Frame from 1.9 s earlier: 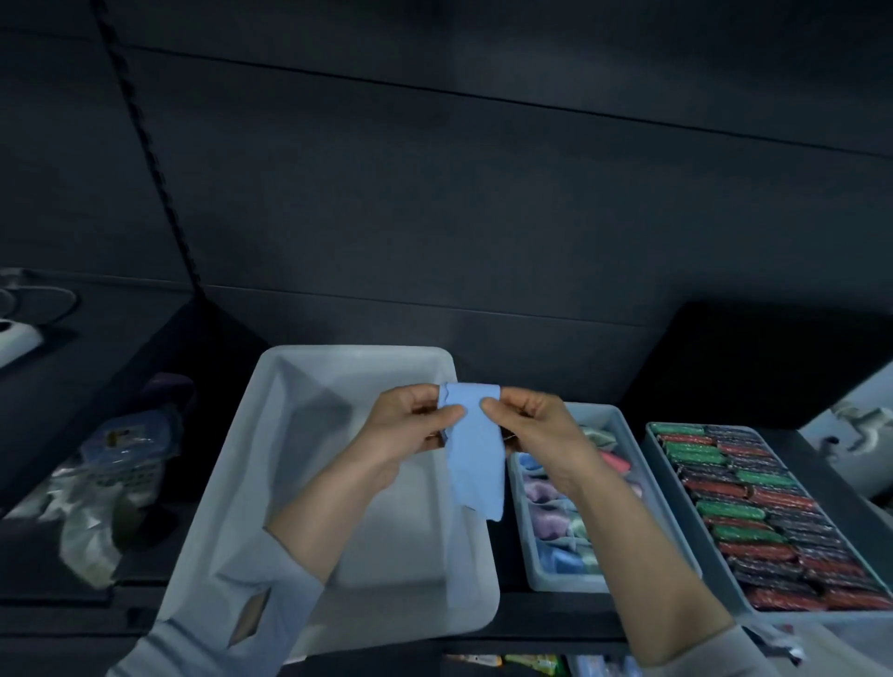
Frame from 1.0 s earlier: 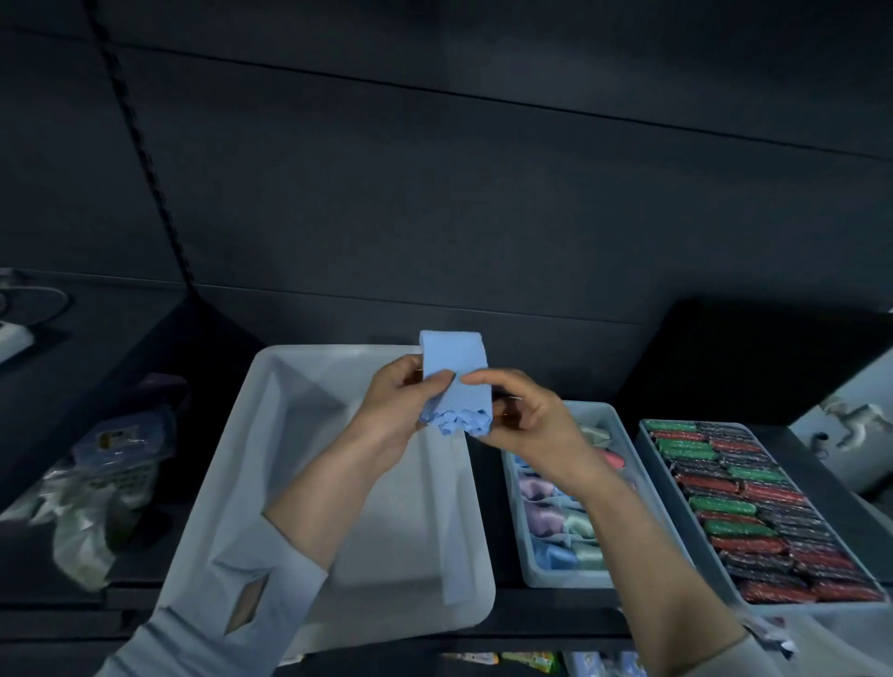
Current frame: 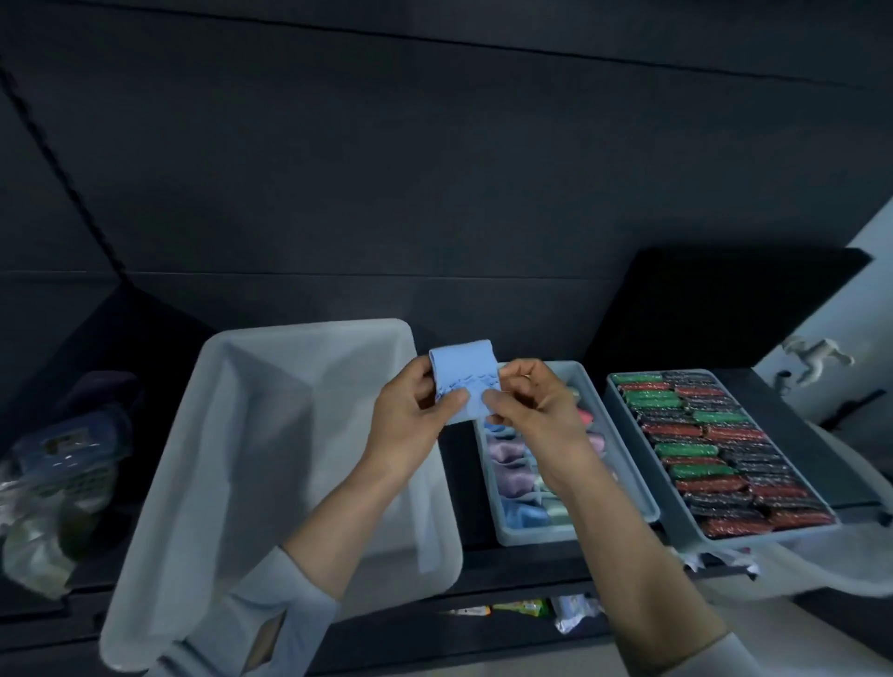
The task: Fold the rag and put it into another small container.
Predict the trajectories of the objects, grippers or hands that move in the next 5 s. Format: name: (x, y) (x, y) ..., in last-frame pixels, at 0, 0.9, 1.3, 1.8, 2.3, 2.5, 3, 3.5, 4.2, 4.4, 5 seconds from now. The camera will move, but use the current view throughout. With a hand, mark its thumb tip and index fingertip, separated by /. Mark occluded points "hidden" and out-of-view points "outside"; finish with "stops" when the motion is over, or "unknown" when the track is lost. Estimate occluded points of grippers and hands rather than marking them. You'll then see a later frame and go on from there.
light blue rag: (465, 378) (632, 497) (608, 503) (601, 506) (604, 499) stops
left hand: (467, 394)/(454, 359) (579, 527)/(577, 499) (555, 547)/(568, 533) (553, 540)/(561, 536) (525, 408)/(525, 398) (500, 400)/(510, 388) (518, 391)/(512, 389) (476, 392)/(482, 390) (487, 413)/(488, 407) (485, 410)/(486, 403) (507, 420)/(512, 417)
right hand: (484, 394)/(495, 380) (642, 502)/(632, 485) (618, 494)/(598, 477) (608, 493)/(593, 480) (581, 388)/(560, 377) (555, 385)/(542, 378) (553, 402)/(544, 393) (516, 388)/(513, 377) (512, 412)/(513, 407) (527, 408)/(521, 398) (557, 421)/(553, 413)

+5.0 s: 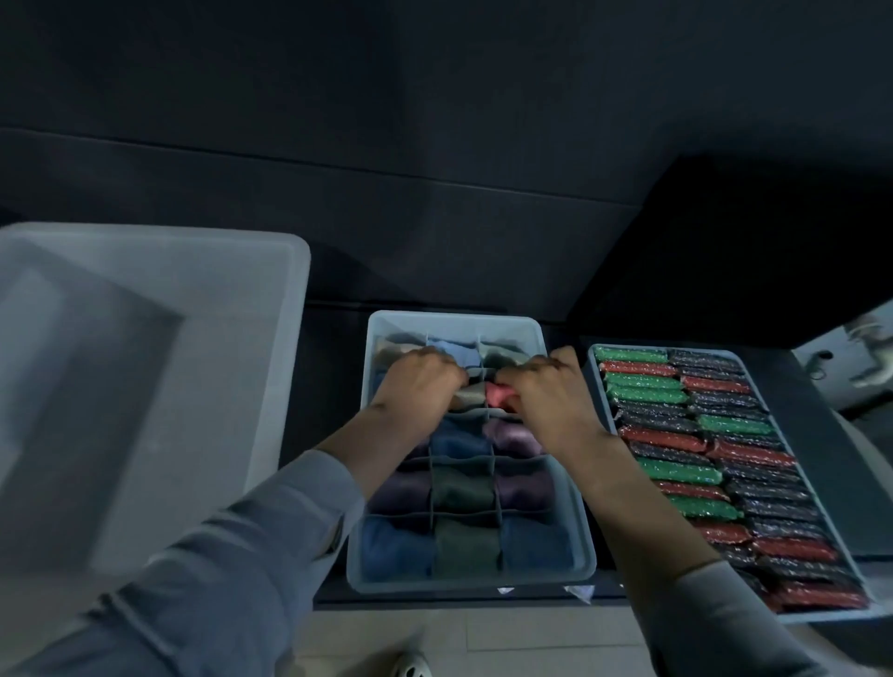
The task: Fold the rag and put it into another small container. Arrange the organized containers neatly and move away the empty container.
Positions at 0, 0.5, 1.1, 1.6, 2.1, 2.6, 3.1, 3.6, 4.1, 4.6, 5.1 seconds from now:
left hand: (437, 392)/(445, 390) (441, 434)/(455, 428) (454, 419)/(463, 408) (407, 431)/(416, 431) (406, 439)/(420, 434) (389, 469)/(412, 450) (418, 516)/(427, 491) (443, 508)/(438, 507) (551, 477)/(536, 454) (710, 449)/(665, 390) (691, 410)/(659, 357)
right hand: (506, 401)/(504, 389) (520, 442)/(518, 450) (505, 436)/(492, 423) (475, 442)/(465, 429) (484, 456)/(479, 457) (472, 474)/(455, 453) (511, 480)/(509, 468) (511, 512)/(501, 502) (680, 472)/(662, 437) (726, 437)/(709, 392) (716, 402)/(706, 364)

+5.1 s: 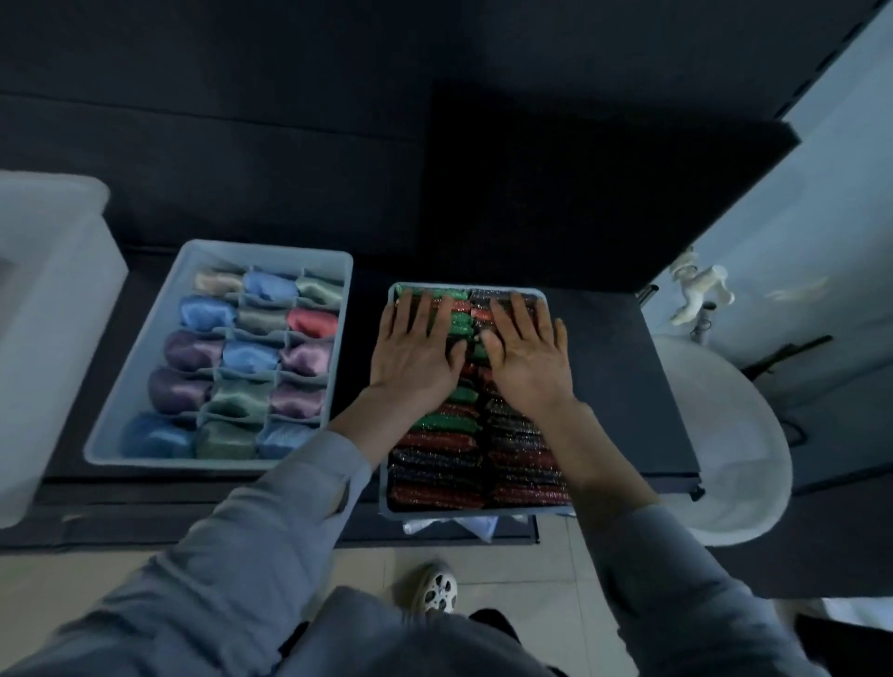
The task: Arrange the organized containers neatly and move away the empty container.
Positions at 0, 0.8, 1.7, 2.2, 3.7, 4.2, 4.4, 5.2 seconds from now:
large white plastic tub: (35, 328) (35, 328) (35, 328) (35, 328) (35, 328) (35, 328) (47, 356) outside
blue divided tray of pastel cloths: (237, 357) (237, 357) (237, 357) (235, 358) (233, 368) (256, 366) stops
tray of red, green and black scouring pads: (474, 402) (474, 402) (474, 402) (442, 391) (453, 359) (492, 360) stops
left hand: (461, 339)/(444, 291) (418, 416)/(440, 391) (468, 449)/(451, 385) (345, 407)/(320, 375) (242, 466)/(255, 427) outside outside outside
right hand: (491, 332)/(500, 300) (452, 449)/(446, 436) (494, 420)/(515, 376) (481, 407)/(508, 384) (434, 398)/(461, 371) (1, 353)/(65, 324) outside/(50, 334) outside

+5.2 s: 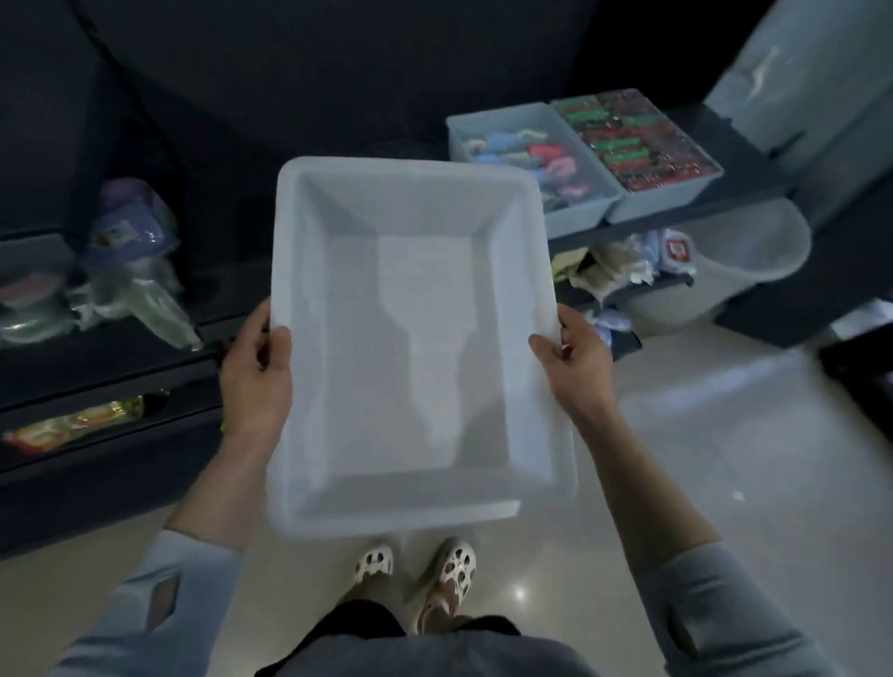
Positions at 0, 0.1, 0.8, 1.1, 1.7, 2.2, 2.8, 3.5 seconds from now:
large white plastic tub: (416, 346) (435, 375) outside outside outside outside outside outside
left hand: (280, 331)/(276, 298) (299, 357)/(295, 321) (491, 644)/(517, 594) outside outside outside outside outside
right hand: (536, 341)/(541, 315) (561, 385)/(568, 362) outside outside unknown

